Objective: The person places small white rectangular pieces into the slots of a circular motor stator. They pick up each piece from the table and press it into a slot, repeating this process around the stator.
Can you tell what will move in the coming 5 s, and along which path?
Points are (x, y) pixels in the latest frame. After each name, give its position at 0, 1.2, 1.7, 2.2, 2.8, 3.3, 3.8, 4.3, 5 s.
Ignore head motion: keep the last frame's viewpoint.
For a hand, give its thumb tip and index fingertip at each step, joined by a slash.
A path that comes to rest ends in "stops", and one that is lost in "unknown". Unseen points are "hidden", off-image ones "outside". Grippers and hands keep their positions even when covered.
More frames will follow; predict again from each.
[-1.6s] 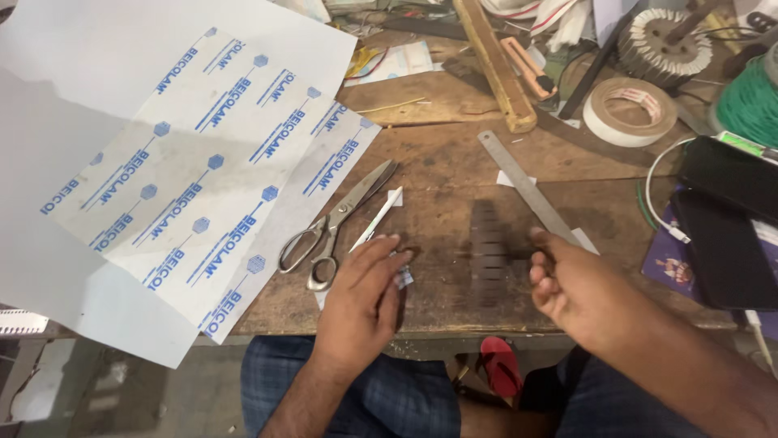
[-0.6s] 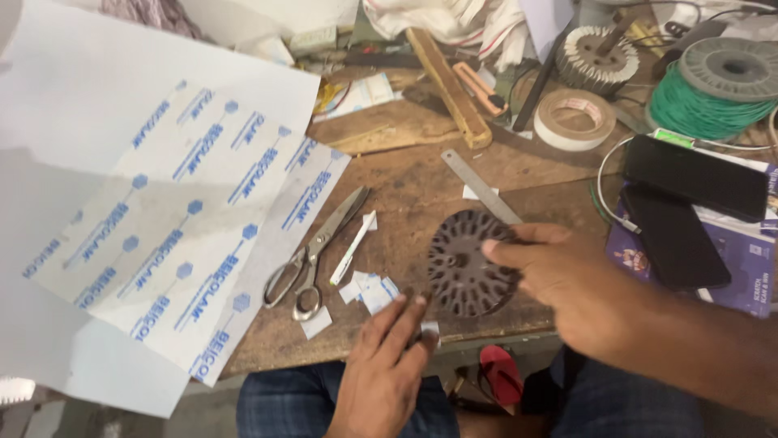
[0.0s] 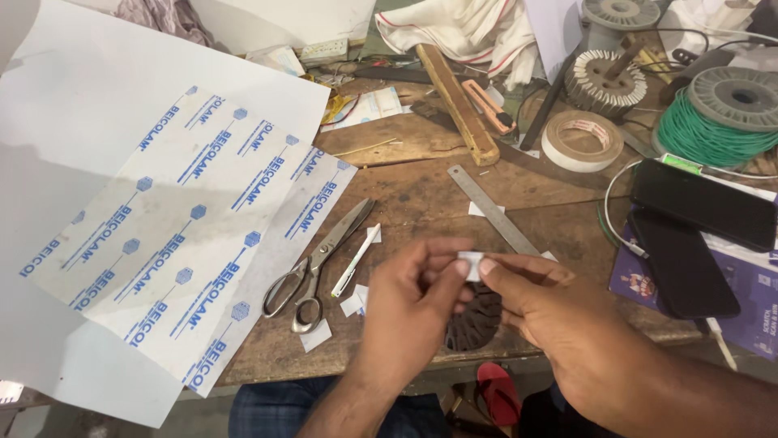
dark round slotted motor stator: (472, 310) (468, 289) stops
small white insulation paper piece: (469, 265) (457, 283) (465, 284) (467, 282) (471, 280) stops
left hand: (462, 270)/(469, 249) (462, 288)/(457, 275) (469, 291)/(466, 273) (467, 295)/(460, 270) (461, 287)/(454, 282) (468, 286)/(461, 280) (468, 282)/(462, 277) stops
right hand: (491, 264)/(478, 272) (499, 272)/(486, 286) (500, 275)/(488, 287) (506, 277)/(490, 287) (505, 273)/(486, 291) (507, 276)/(489, 293) (509, 274)/(489, 292) (509, 272)/(492, 288) (504, 267)/(481, 290)

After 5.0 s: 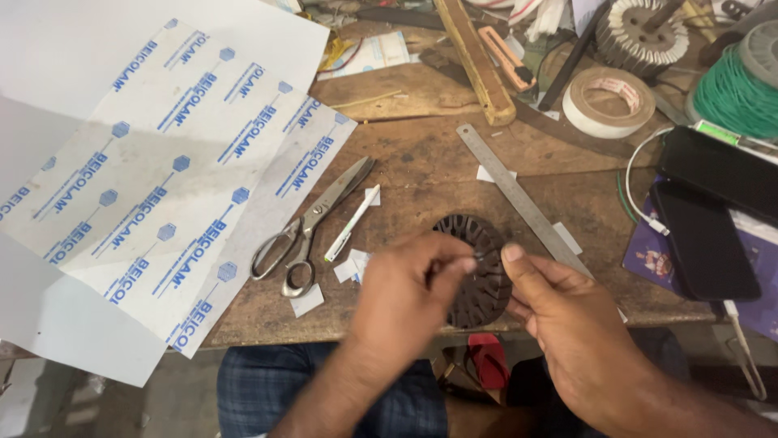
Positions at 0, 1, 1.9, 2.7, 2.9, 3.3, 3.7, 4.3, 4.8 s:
small white insulation paper piece: hidden (413, 292) (463, 256) (469, 259) (475, 260) (479, 259) stops
left hand: (471, 261)/(468, 255) (404, 305)/(399, 294) (464, 270)/(462, 244) (469, 270)/(467, 251) (474, 272)/(471, 258) (470, 266)/(463, 259) (476, 262)/(469, 257) stops
right hand: (512, 250)/(485, 273) (491, 266)/(499, 253) (507, 256)/(496, 263) (511, 264)/(492, 267) (510, 267)/(490, 270) (516, 262)/(496, 274) stops

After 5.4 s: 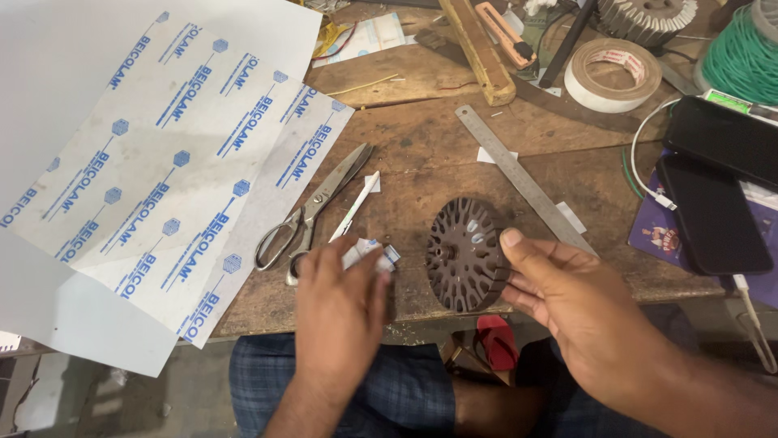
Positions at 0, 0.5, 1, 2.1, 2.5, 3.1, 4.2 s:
dark round slotted motor stator: (468, 254) (460, 257) (470, 271) (473, 253) (475, 255) (474, 258) (477, 261)
small white insulation paper piece: hidden (421, 318) (485, 241) (459, 243) (468, 243) (472, 245) (476, 247)
left hand: (385, 273)/(378, 251) (415, 336)/(423, 315) (481, 266)/(490, 220) (465, 252)/(460, 235) (473, 258)/(466, 233) (462, 251)/(455, 244) (470, 254)/(463, 249)
right hand: (518, 237)/(492, 260) (476, 258)/(492, 244) (494, 246)/(487, 247) (503, 237)/(489, 245) (508, 243)/(488, 250) (510, 245)/(489, 263) (515, 246)/(488, 259)

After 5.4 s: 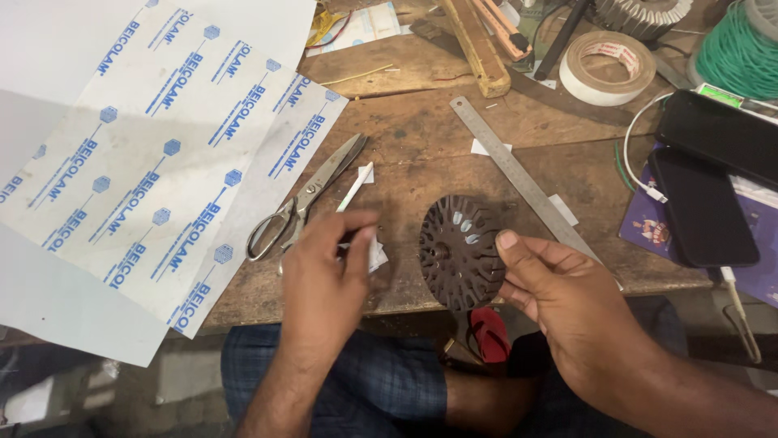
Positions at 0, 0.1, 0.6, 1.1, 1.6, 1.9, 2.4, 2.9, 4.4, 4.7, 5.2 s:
small white insulation paper piece: (467, 226) (466, 222) (461, 213) hidden hidden hidden hidden hidden hidden hidden (459, 211)
small white insulation paper piece: (474, 238) (472, 234) (467, 223) hidden hidden hidden hidden hidden hidden hidden (467, 218)
small white insulation paper piece: hidden hidden (405, 268) (444, 237) (452, 226) (453, 229) (453, 228) (462, 229) (475, 232) stops
left hand: (370, 235)/(372, 225) (362, 253)/(358, 236) (415, 319)/(405, 274) (435, 246)/(432, 201) (456, 241)/(454, 211) (454, 244)/(453, 219) (459, 234)/(456, 216) (464, 237)/(461, 221) (466, 236)/(457, 231) (468, 234)/(461, 229) (376, 224)/(377, 212)
right hand: (507, 233)/(485, 254) (506, 232)/(488, 253) (480, 234)/(494, 240) (489, 230)/(482, 230) (499, 217)/(499, 231) (496, 222)/(494, 232) (496, 218)/(486, 228) (502, 229)/(485, 233) (503, 226)/(482, 245) stops

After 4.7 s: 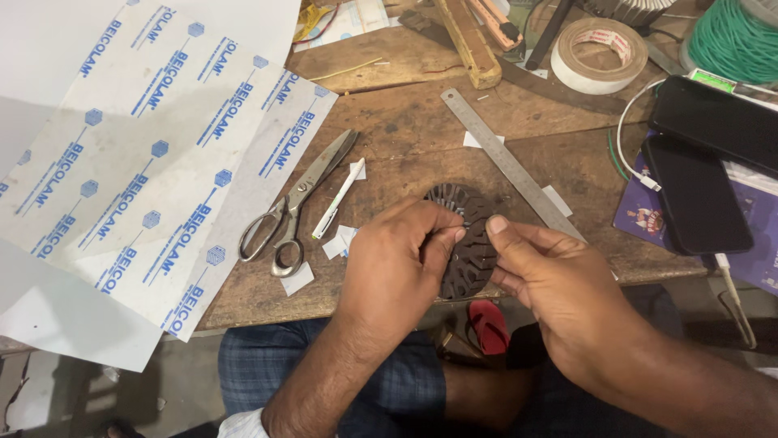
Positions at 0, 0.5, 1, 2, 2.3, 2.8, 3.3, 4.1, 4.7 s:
dark round slotted motor stator: (464, 241) (456, 240) (448, 234) (451, 243) (454, 235) stops
small white insulation paper piece: (466, 226) (465, 225) (457, 212) hidden hidden hidden hidden hidden hidden
small white insulation paper piece: hidden hidden (384, 275) (464, 224) (439, 222) (443, 225) (446, 226) (453, 219) (458, 218)
left hand: (459, 229)/(452, 224) (367, 222)/(367, 210) (395, 322)/(377, 279) (461, 249)/(465, 206) (446, 238)/(441, 208) (450, 232)/(445, 213) (453, 232)/(446, 217) (450, 232)/(443, 205) (454, 221)/(449, 215)
right hand: (496, 219)/(479, 238) (499, 217)/(480, 239) (478, 225)/(486, 228) (477, 219)/(469, 231) (486, 215)/(474, 221) (486, 219)/(472, 224) (486, 216)/(472, 226) (492, 222)/(477, 221) (494, 220)/(474, 228)

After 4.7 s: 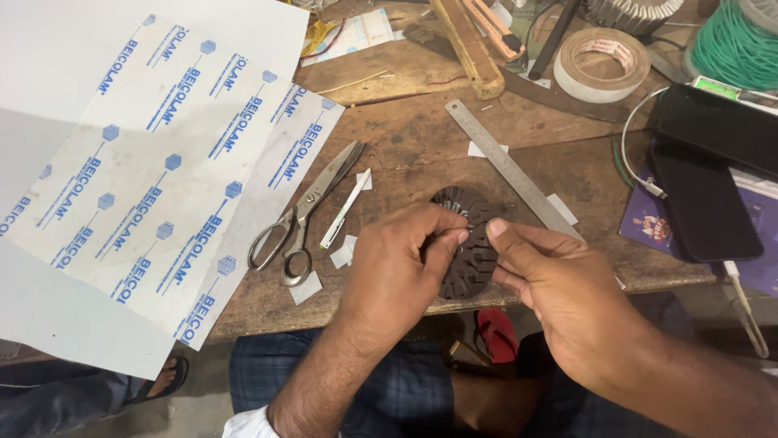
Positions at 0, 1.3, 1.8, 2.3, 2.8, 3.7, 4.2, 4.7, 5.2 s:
dark round slotted motor stator: (466, 242) (468, 244) (469, 244) (459, 242) (457, 247) (463, 259) (460, 247) (465, 246) (466, 249)
small white insulation paper piece: hidden hidden hidden hidden (408, 317) (464, 243) (451, 236) (456, 237) (463, 239)
left hand: (463, 233)/(458, 227) (461, 236)/(458, 231) (464, 234)/(459, 226) (370, 241)/(370, 230) (405, 349)/(415, 327) (467, 260)/(466, 219) (452, 248)/(451, 226) (459, 245)/(456, 227) (466, 247)/(461, 229)
right hand: (502, 231)/(482, 239) (495, 225)/(477, 244) (502, 229)/(479, 241) (504, 226)/(484, 239) (471, 250)/(490, 240) (494, 233)/(486, 236) (489, 231)/(478, 239) (493, 235)/(479, 238) (497, 239)/(483, 241)

